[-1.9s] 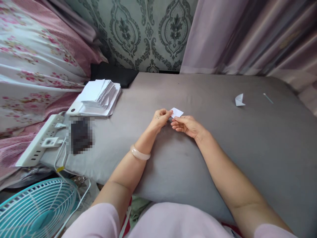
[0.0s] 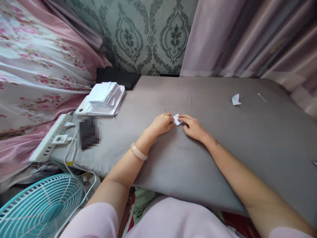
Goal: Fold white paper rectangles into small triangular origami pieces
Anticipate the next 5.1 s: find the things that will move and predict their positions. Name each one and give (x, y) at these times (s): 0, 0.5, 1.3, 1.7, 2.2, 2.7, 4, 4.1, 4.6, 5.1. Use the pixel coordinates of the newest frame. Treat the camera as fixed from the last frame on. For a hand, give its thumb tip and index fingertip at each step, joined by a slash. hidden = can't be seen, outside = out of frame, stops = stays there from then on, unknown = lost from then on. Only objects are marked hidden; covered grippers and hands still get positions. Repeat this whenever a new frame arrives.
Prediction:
left hand: (173, 123)/(175, 124) (174, 120)/(173, 122) (172, 118)/(172, 119) stops
right hand: (185, 124)/(175, 120) (179, 123)/(177, 119) (182, 119)/(182, 120) (182, 118)/(182, 120) (183, 118)/(183, 121) (184, 118)/(184, 121) (187, 116)/(186, 116) (189, 115)/(186, 114) (175, 125)/(175, 118) (175, 125)/(176, 119)

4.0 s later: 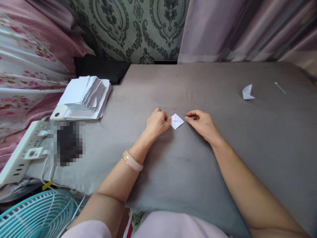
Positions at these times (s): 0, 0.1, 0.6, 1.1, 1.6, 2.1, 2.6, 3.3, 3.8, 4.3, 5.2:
left hand: (169, 119)/(167, 121) (169, 119)/(167, 121) (170, 118)/(168, 121) (168, 120)/(167, 122) (167, 119)/(168, 120) (167, 120)/(168, 121) (167, 119)/(168, 119) (169, 127)/(171, 125) (171, 127)/(173, 126) (169, 124)/(174, 122) (177, 119)/(174, 120)
right hand: (187, 117)/(186, 116) (189, 116)/(186, 114) (173, 130)/(172, 119) (173, 129)/(173, 120) (173, 129)/(173, 120) (174, 127)/(174, 118) (174, 126)/(174, 120) (174, 128)/(173, 119) (178, 125)/(173, 120) (180, 121)/(176, 117) (175, 121)/(175, 121)

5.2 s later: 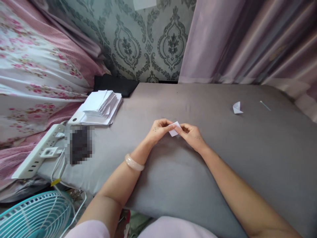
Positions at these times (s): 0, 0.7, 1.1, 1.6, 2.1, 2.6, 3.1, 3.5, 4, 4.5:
small folded white paper: (175, 129) (177, 129) (175, 132) (178, 123) (177, 126) (176, 130) stops
left hand: (177, 125)/(174, 127) (176, 125)/(174, 126) (177, 124)/(174, 128) (179, 126)/(177, 125) (173, 126)/(173, 128) (171, 133)/(172, 134) (171, 130)/(170, 132) stops
right hand: (175, 128)/(175, 129) (177, 127)/(175, 128) (175, 128)/(176, 127) (179, 124)/(182, 123) (181, 127)/(180, 128) (180, 133)/(178, 134) (180, 130)/(180, 132) stops

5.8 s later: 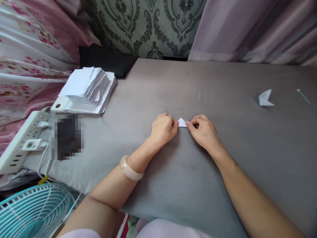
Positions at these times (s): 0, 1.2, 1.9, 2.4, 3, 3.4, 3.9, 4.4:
small folded white paper: (182, 123) (184, 125) (184, 124) (179, 123) (180, 123) (180, 122) (181, 123) (190, 120)
left hand: (177, 122)/(173, 126) (179, 121)/(183, 122) (179, 121)/(183, 123) (170, 123)/(172, 121) (172, 123)/(170, 126) (172, 124)/(174, 123) (180, 127)/(177, 125) (190, 127)/(184, 118)
right hand: (187, 122)/(189, 128) (198, 133)/(187, 128) (196, 132)/(185, 125) (186, 133)/(179, 127) (188, 133)/(180, 126) (185, 133)/(178, 129) (187, 131)/(179, 129) (190, 125)/(186, 121)

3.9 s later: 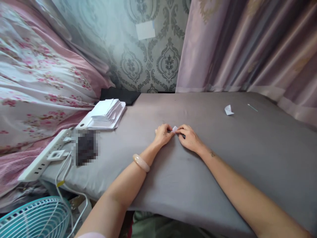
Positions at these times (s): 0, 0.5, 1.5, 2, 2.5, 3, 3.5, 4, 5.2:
small folded white paper: (175, 130) (179, 123) (177, 122) (176, 122) (180, 124) (181, 128) (179, 132) (179, 128) (176, 132)
left hand: (174, 133)/(172, 132) (180, 127)/(176, 124) (176, 124)/(175, 125) (176, 123)/(174, 124) (177, 122)/(178, 126) (180, 127)/(178, 131) (180, 131)/(177, 134) (181, 128)/(176, 129) (179, 126)/(177, 131)
right hand: (180, 135)/(174, 134) (179, 126)/(178, 125) (181, 126)/(178, 122) (181, 126)/(178, 123) (181, 124)/(180, 125) (182, 129)/(180, 131) (182, 131)/(180, 135) (180, 127)/(182, 127) (175, 129)/(176, 135)

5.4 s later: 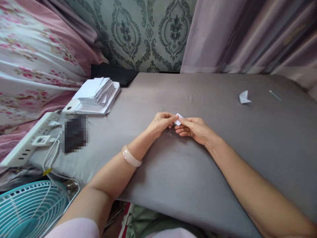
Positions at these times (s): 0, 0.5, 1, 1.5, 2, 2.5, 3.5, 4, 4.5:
left hand: (181, 115)/(178, 121) (180, 117)/(179, 118) (175, 118)/(177, 117) (180, 120)/(182, 119) (177, 118)/(178, 119) (171, 121)/(177, 121) (180, 121)/(174, 118) (181, 119)/(178, 108) (178, 109)/(177, 117)
right hand: (177, 118)/(176, 125) (177, 120)/(176, 125) (179, 122)/(175, 120) (181, 122)/(179, 121) (181, 121)/(180, 121) (187, 122)/(182, 119) (182, 121)/(187, 123) (181, 121)/(180, 118) (179, 120)/(181, 125)

